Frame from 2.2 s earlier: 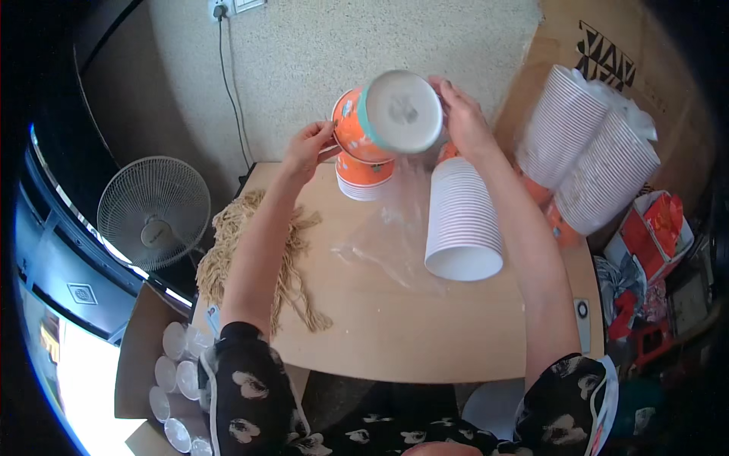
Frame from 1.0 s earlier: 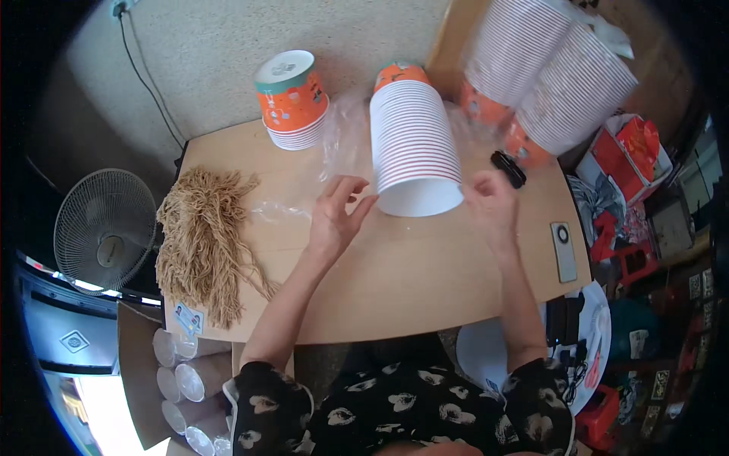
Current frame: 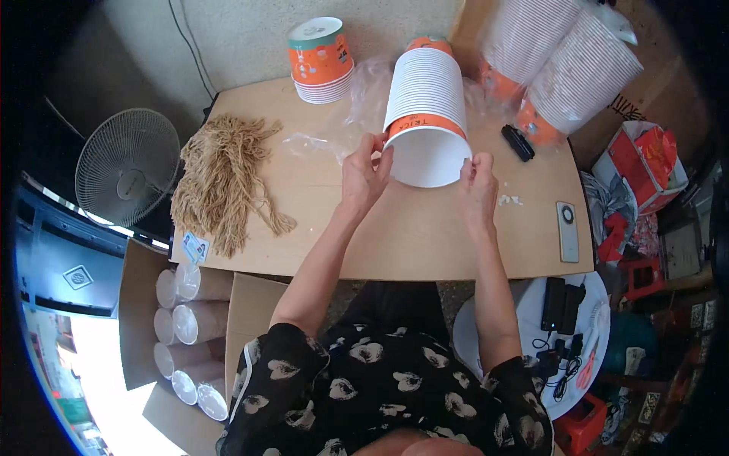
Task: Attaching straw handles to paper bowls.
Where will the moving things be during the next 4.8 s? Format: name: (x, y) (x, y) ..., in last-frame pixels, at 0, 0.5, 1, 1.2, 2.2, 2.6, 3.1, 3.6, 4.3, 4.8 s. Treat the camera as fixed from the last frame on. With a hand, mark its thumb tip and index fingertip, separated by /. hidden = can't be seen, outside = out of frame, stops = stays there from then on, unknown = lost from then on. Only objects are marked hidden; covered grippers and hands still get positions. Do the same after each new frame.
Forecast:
orange paper bowl with white inside: (427, 150) (415, 165) (390, 203) (404, 217) (388, 221) (379, 222) (386, 218) (385, 212) (380, 199) (380, 199)
left hand: (391, 149)/(384, 146) (370, 158)/(375, 150) (344, 198)/(345, 214) (347, 220)/(348, 239) (384, 176)/(384, 173) (380, 175)/(384, 165) (386, 174)/(387, 165) (286, 190)/(289, 191) (259, 210)/(255, 205) (259, 224)/(258, 224)
right hand: (467, 160)/(474, 163) (472, 152)/(471, 153) (443, 205)/(434, 190) (449, 207)/(442, 196) (438, 216)/(434, 190) (421, 223)/(423, 192) (427, 222)/(431, 191) (436, 203)/(430, 180) (428, 260)/(421, 254) (416, 271)/(411, 267)

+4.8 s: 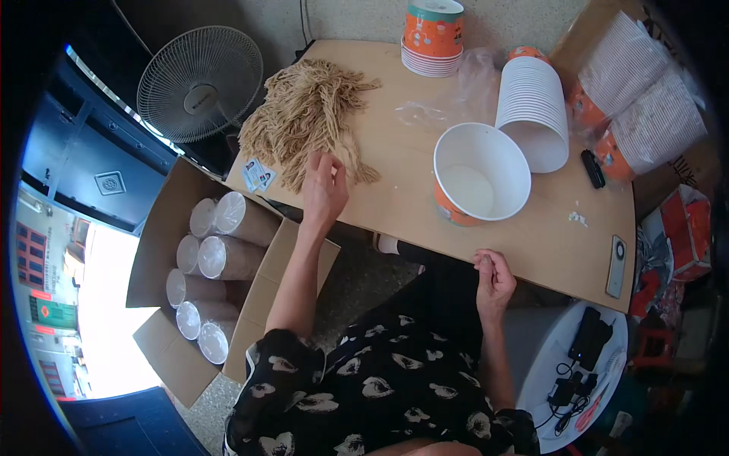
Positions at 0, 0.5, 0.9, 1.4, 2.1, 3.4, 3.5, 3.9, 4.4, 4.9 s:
tan straw string: (331, 161) (406, 265) (407, 244) (410, 237) (421, 224) (461, 323) (461, 323) (439, 314) (450, 314) (457, 282)
left hand: (341, 167)/(340, 167) (414, 269)/(413, 267) (417, 225)/(421, 222) (419, 218)/(422, 209) (415, 206)/(415, 191) (338, 90)/(336, 91) (334, 98)/(333, 96) (442, 297)/(454, 276) (442, 316)/(457, 306) (454, 281)/(453, 285)
right hand: (487, 257)/(482, 252) (422, 267)/(416, 241) (430, 242)/(430, 231) (426, 236)/(437, 216) (423, 239)/(426, 238) (500, 347)/(494, 356) (496, 343)/(490, 352) (444, 319)/(443, 331) (448, 319)/(449, 330) (498, 280)/(485, 284)

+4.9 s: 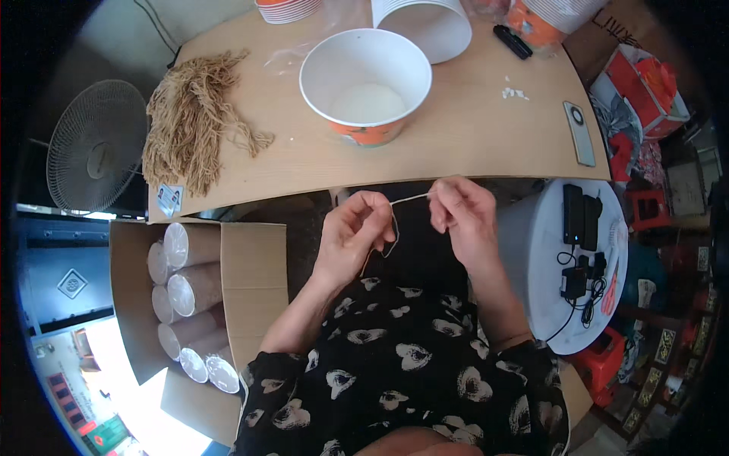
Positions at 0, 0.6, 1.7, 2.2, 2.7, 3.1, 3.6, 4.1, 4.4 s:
orange paper bowl with white inside: (366, 85) (366, 85) (366, 85) (366, 85) (366, 85) (363, 88) (369, 89) (373, 91) (382, 78)
tan straw string: (394, 211) (402, 218) (399, 230) (401, 235) (402, 235) (413, 216) (409, 207) (405, 209) (411, 198)
left hand: (389, 211)/(392, 215) (393, 221)/(388, 219) (384, 198)/(396, 198) (398, 206)/(390, 227) (393, 215)/(389, 215) (355, 144)/(355, 129) (362, 147)/(363, 135) (362, 148)/(363, 137) (366, 135)/(365, 121)
right hand: (440, 190)/(429, 201) (402, 209)/(395, 202) (412, 218)/(411, 217) (413, 227)/(415, 222) (413, 226)/(416, 225) (414, 178)/(418, 176) (401, 164)/(408, 167) (397, 160)/(403, 163) (392, 148)/(399, 149)

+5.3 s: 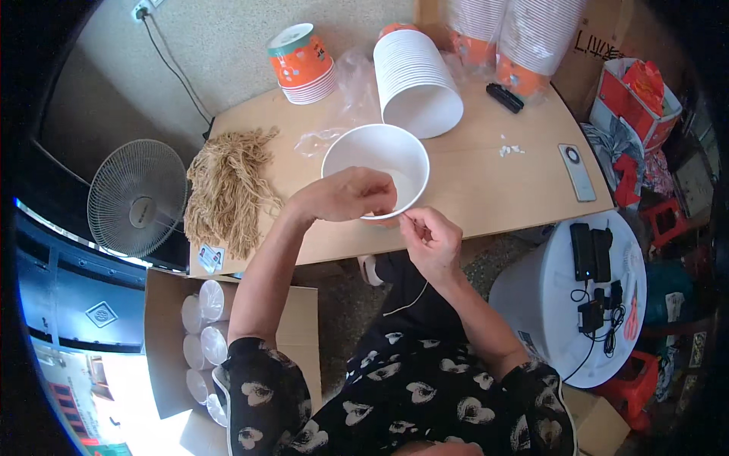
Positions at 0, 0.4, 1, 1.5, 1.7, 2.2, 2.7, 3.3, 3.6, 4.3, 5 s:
tan straw string: (419, 251) (416, 250) (428, 236) (421, 241) (429, 231) (433, 217) (435, 206) (440, 190) (437, 189) (441, 194) (432, 187)
left hand: (391, 203)/(385, 206) (388, 209)/(398, 208) (384, 196)/(382, 196) (386, 218)/(392, 216) (388, 206)/(385, 207) (420, 181)/(416, 187) (432, 197)/(424, 177) (427, 186)/(436, 168) (437, 175)/(439, 190) (430, 196)/(437, 193) (427, 194)/(433, 171)
right hand: (402, 218)/(408, 218) (401, 219)/(404, 220) (411, 212)/(413, 207) (404, 226)/(403, 220) (409, 216)/(408, 211) (420, 197)/(419, 188) (433, 183)/(427, 178) (444, 192)/(440, 187) (451, 186)/(446, 181) (456, 191)/(451, 189) (437, 184)/(437, 187)

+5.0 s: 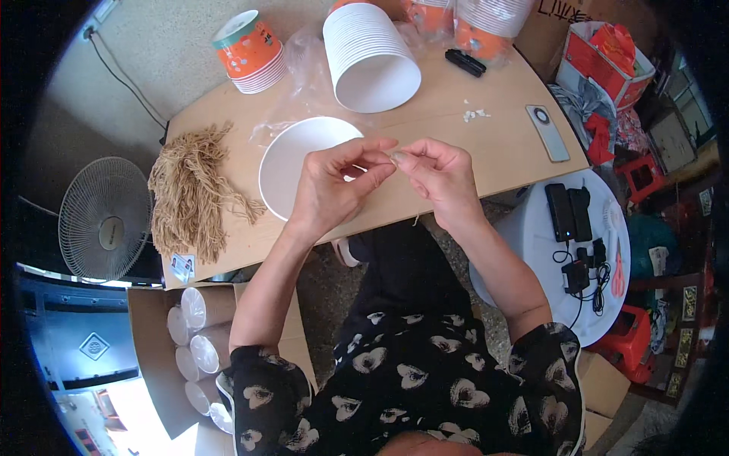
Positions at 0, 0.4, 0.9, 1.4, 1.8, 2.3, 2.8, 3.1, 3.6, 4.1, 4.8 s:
tan straw string: (393, 161) (392, 160) (395, 157) (384, 163) (388, 166) (388, 174) (388, 172) (388, 172) (389, 174) (386, 172) (387, 182)
left hand: (389, 170)/(392, 144) (382, 163)/(385, 154) (378, 167)/(380, 163) (378, 162)/(380, 163) (378, 164)/(381, 162) (380, 169)/(381, 167) (380, 165)/(382, 165) (379, 171)/(381, 166) (380, 174)/(382, 170) (377, 171)/(381, 172) (379, 181)/(383, 177)
right hand: (398, 157)/(399, 160) (396, 155)/(397, 162) (412, 135)/(401, 131) (399, 171)/(408, 156) (391, 172)/(397, 165) (392, 170)/(394, 169) (395, 168)/(389, 167) (397, 172)/(389, 169) (398, 174)/(391, 170) (396, 169)/(394, 165) (392, 179)/(388, 174)

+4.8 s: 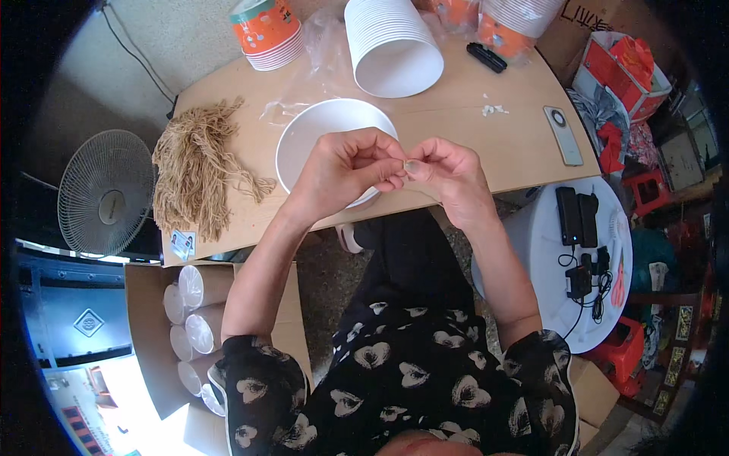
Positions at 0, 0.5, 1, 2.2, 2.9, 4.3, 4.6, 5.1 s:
tan straw string: (406, 169) (406, 163) (408, 164) (410, 164) (412, 164) (417, 174) (427, 170) (425, 168)
left hand: (398, 166)/(402, 163) (396, 160)/(398, 159) (398, 165)/(399, 162) (400, 165)/(401, 163) (398, 164)/(404, 154) (406, 170)/(407, 157) (412, 176)/(414, 173) (412, 164)/(418, 170)
right hand: (411, 166)/(406, 160) (418, 158)/(411, 157) (416, 163)/(409, 159) (421, 156)/(412, 154) (423, 156)/(414, 154) (427, 167)/(422, 169) (435, 163)/(433, 168) (443, 163)/(441, 163)

